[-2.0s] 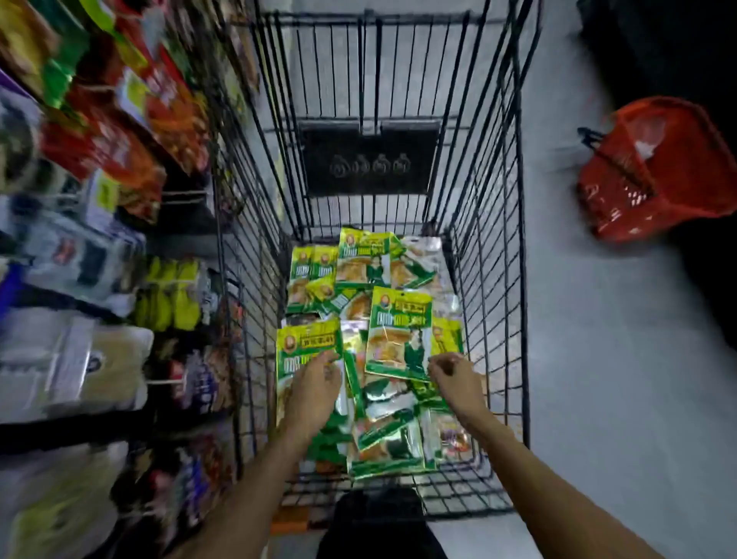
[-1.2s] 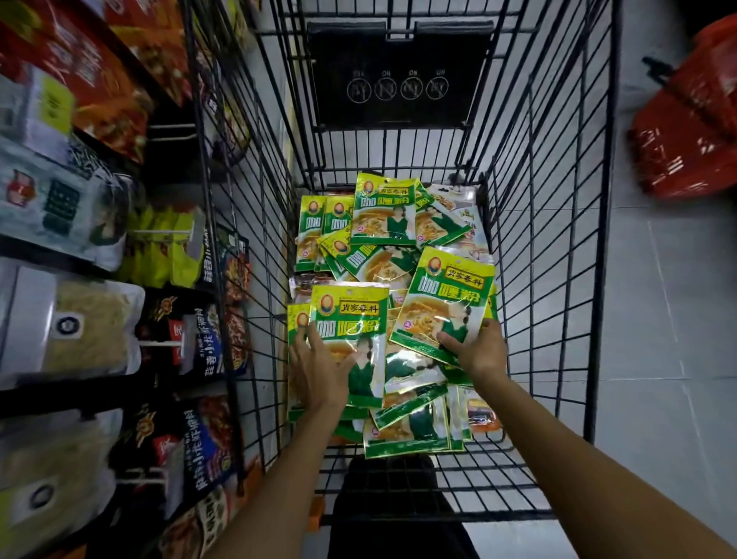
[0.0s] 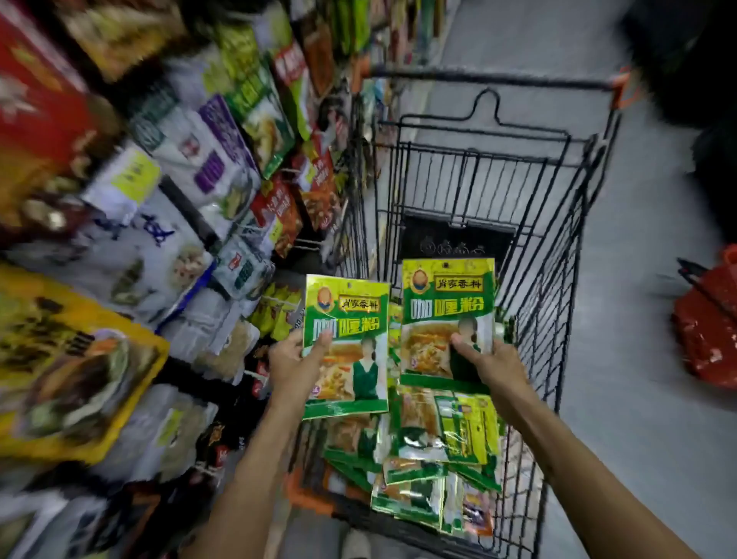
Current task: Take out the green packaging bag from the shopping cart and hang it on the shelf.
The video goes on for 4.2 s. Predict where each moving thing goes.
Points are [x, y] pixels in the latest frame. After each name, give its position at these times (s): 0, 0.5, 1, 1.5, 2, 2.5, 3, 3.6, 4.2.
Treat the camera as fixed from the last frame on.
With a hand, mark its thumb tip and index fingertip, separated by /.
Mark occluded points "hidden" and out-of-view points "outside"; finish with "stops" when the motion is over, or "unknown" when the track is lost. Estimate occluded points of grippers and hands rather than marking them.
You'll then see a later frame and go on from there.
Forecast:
green curry powder packet: [447, 325] [126, 102] hidden hidden hidden hidden hidden hidden hidden
right hand: [449, 335]/[454, 345] outside/[220, 165] unknown

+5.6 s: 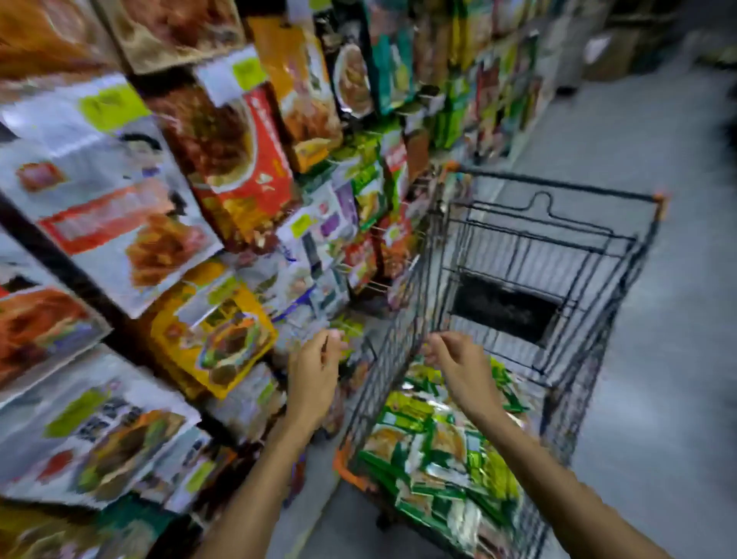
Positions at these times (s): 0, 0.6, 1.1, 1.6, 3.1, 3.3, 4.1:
green curry powder packet: [466, 459] [466, 459] [467, 459] [463, 458] [397, 281] [307, 226] outside
green curry powder packet: [394, 436] [394, 436] [406, 439] [410, 434] [291, 281] [136, 249] hidden
left hand: [336, 330]/[347, 344] [414, 426]/[412, 430] [405, 445]/[400, 426] [410, 440]/[390, 412] [281, 264]/[281, 259] [102, 231]/[103, 226] unknown
right hand: [431, 337]/[423, 351] [502, 474]/[501, 478] [497, 480]/[508, 474] [481, 448]/[501, 471] [399, 265]/[415, 290] [305, 195]/[329, 242] unknown

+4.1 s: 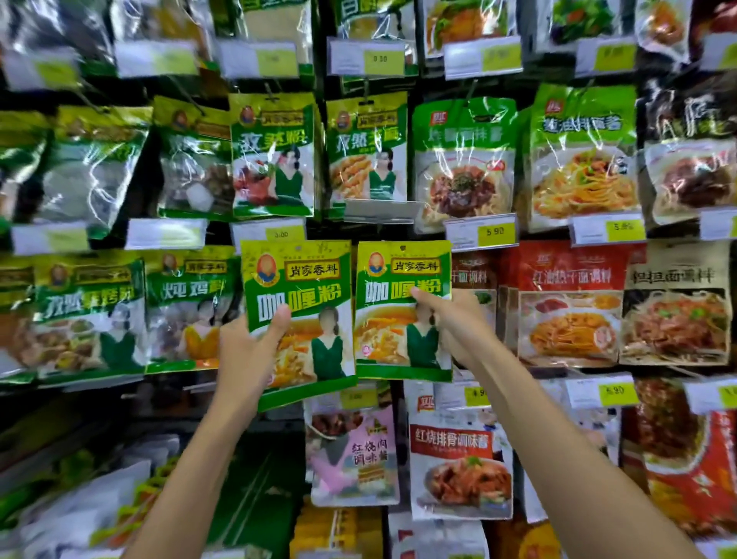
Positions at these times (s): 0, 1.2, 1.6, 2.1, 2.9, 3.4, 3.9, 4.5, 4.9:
green curry powder packet: [403, 310] [391, 299] [391, 298] hidden hidden hidden hidden hidden hidden
green curry powder packet: [299, 323] [290, 299] [297, 298] [361, 313] [387, 299] [386, 301] [381, 295] [396, 311] hidden
left hand: [289, 300]/[287, 303] [281, 275]/[274, 287] [288, 277]/[291, 281] [344, 286]/[341, 310] [288, 235]/[278, 215] [285, 237]/[277, 214] [286, 237]/[279, 215] [541, 479]/[545, 490] outside
right hand: [409, 282]/[414, 297] [386, 285]/[405, 288] [396, 280]/[404, 293] [384, 290]/[384, 313] [402, 275]/[406, 287] [397, 281]/[403, 288] [395, 277]/[413, 285] [639, 527]/[619, 537] outside

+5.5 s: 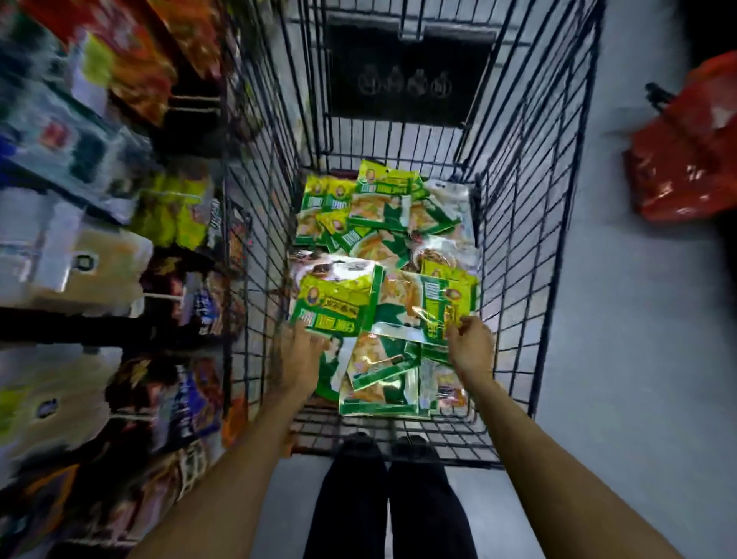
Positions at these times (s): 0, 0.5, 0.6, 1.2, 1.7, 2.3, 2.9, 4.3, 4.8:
green curry powder packet: [421, 309] [411, 300] [404, 297] [452, 285] [445, 302] [407, 338] [392, 318] hidden hidden
green curry powder packet: [326, 331] [326, 335] [327, 336] [338, 318] [327, 316] [327, 319] [308, 307] hidden hidden
left hand: [318, 339]/[302, 324] [327, 349]/[292, 322] [328, 347]/[292, 321] [336, 326]/[307, 306] [334, 321]/[302, 314] [330, 329]/[311, 318] [307, 302]/[306, 303] unknown
right hand: [451, 324]/[454, 332] [433, 315]/[447, 317] [424, 313]/[429, 311] [462, 292]/[461, 293] [459, 289]/[454, 284] [412, 359]/[424, 342] [405, 314]/[406, 322] unknown

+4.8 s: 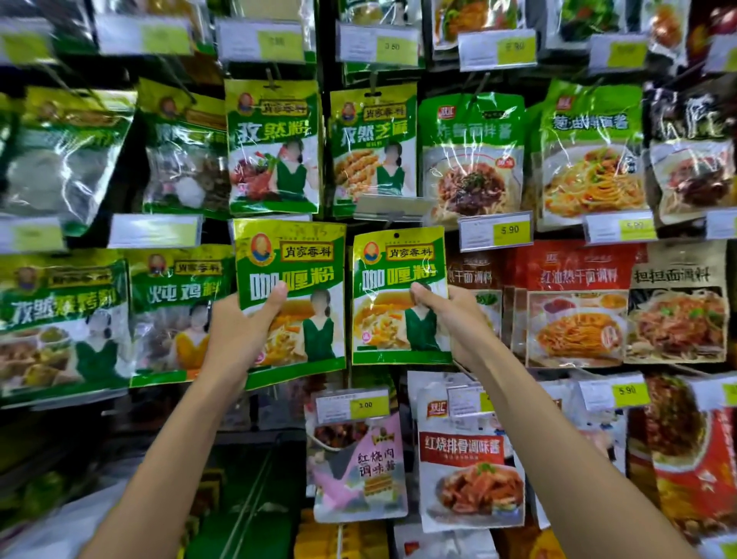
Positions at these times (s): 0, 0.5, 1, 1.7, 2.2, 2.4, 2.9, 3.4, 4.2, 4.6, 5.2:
green curry powder packet: [290, 303] [287, 302] [290, 298] [300, 300] [368, 315] [379, 320] [393, 304] [393, 301] [388, 287] stops
left hand: [284, 279]/[269, 293] [281, 280]/[271, 304] [282, 278]/[280, 292] [299, 274]/[285, 280] [367, 290]/[336, 299] [346, 282]/[342, 304] [294, 231]/[281, 208] [290, 232]/[282, 209] [432, 334]/[433, 332] outside outside
right hand: [411, 284]/[411, 299] [405, 288]/[405, 300] [404, 293]/[404, 302] [394, 288]/[412, 298] [384, 280]/[386, 289] [395, 288]/[390, 305] [409, 273]/[405, 291] [402, 273]/[405, 286] [513, 351]/[503, 358] outside unknown

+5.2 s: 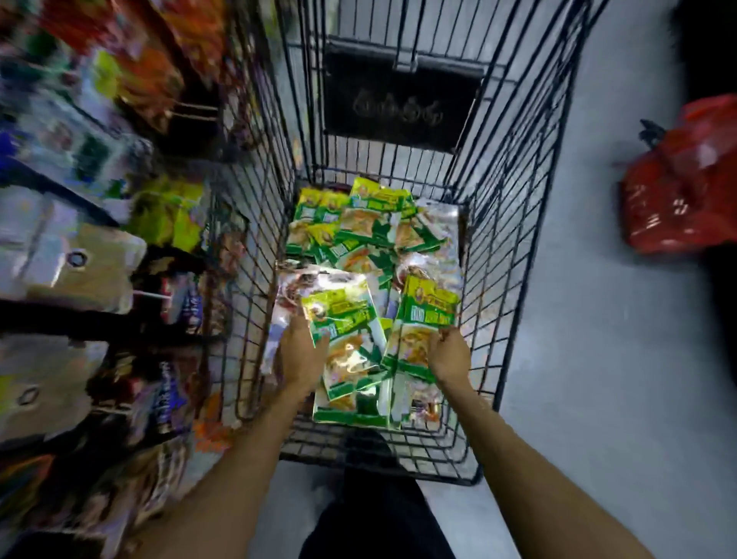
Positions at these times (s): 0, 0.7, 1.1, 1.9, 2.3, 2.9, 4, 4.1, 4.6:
green curry powder packet: [420, 326] [408, 324] [412, 326] [298, 238] hidden hidden hidden hidden hidden
green curry powder packet: [349, 341] [331, 329] [326, 329] outside hidden hidden hidden hidden hidden
left hand: [327, 335]/[304, 326] [320, 341]/[298, 330] [330, 334]/[316, 326] outside unknown
right hand: [436, 335]/[437, 340] [406, 340]/[432, 340] [403, 337]/[432, 345] [294, 254]/[302, 259] unknown

